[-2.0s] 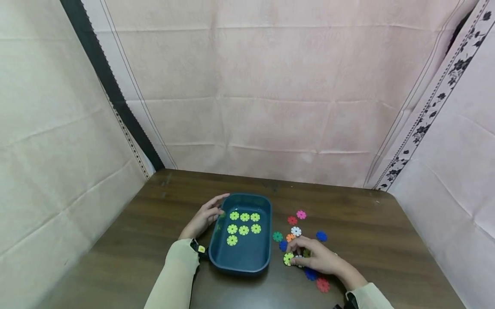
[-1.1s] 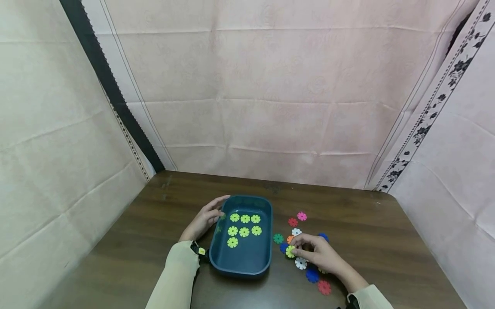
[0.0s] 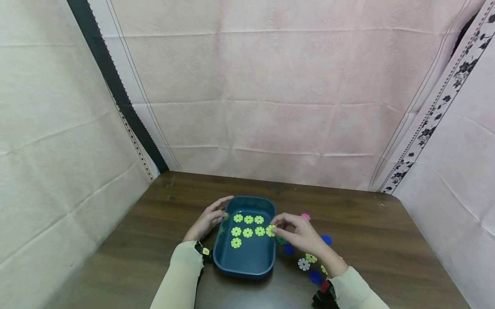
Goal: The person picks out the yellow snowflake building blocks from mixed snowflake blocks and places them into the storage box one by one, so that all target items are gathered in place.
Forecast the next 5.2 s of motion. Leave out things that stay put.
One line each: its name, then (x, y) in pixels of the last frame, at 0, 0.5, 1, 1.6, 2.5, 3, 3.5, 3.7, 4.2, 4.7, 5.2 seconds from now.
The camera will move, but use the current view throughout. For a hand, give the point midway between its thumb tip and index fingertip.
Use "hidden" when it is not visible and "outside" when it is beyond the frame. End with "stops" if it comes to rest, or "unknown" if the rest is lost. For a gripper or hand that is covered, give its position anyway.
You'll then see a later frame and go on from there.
yellow snowflake block: (271, 230) (250, 236) (251, 238) (249, 241) (247, 245) stops
right hand: (271, 229) (247, 233) (247, 235) (246, 239) (245, 240) (245, 239) (246, 233) (246, 231) (252, 224) (277, 218) (303, 228)

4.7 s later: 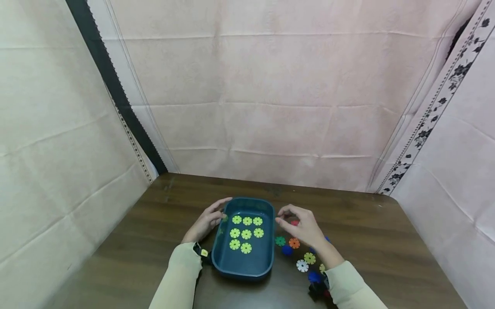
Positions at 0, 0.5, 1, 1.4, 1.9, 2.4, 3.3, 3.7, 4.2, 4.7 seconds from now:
yellow snowflake block: (309, 257) (309, 257) (309, 257) (309, 257) (311, 257) (310, 256) (314, 256) (316, 255) (317, 253) (301, 242)
right hand: (276, 219) (302, 229) (310, 255) (307, 258) (309, 258) (309, 257) (313, 252) (314, 251) (316, 249) (299, 238)

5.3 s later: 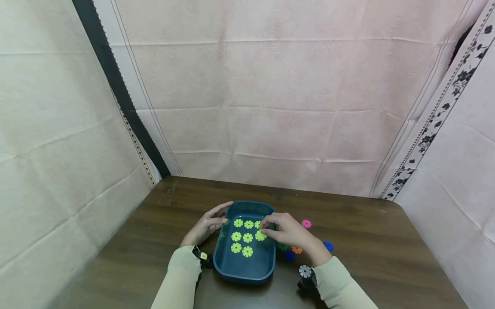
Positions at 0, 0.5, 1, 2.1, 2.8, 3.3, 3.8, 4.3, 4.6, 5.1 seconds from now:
yellow snowflake block: (261, 235) (260, 240) (260, 242) (262, 252) stops
right hand: (259, 232) (257, 238) (256, 241) (256, 241) (257, 233) (265, 223) (297, 230) (325, 257) (324, 268) (324, 268)

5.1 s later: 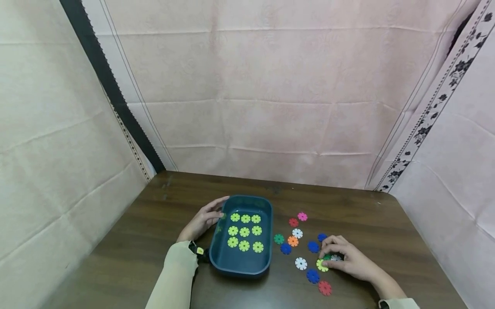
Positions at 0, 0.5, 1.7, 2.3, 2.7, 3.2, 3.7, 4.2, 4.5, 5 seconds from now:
yellow snowflake block: (323, 265) (322, 263) (321, 251) (325, 247) (325, 246) (316, 240) (273, 232) (233, 234) (232, 239) (230, 250)
right hand: (320, 262) (320, 263) (319, 253) (322, 247) (323, 247) (315, 239) (273, 230) (231, 231) (229, 238) (228, 250)

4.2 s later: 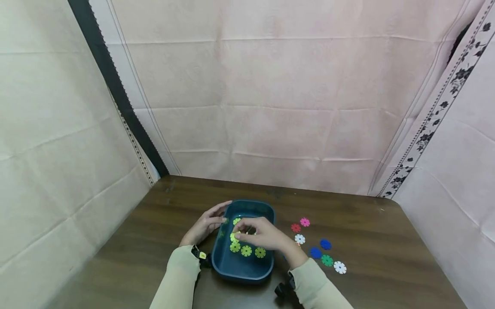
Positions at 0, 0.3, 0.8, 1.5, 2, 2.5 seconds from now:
yellow snowflake block: (235, 238) (234, 243) (232, 254) (231, 259) stops
right hand: (234, 235) (231, 242) (230, 254) stops

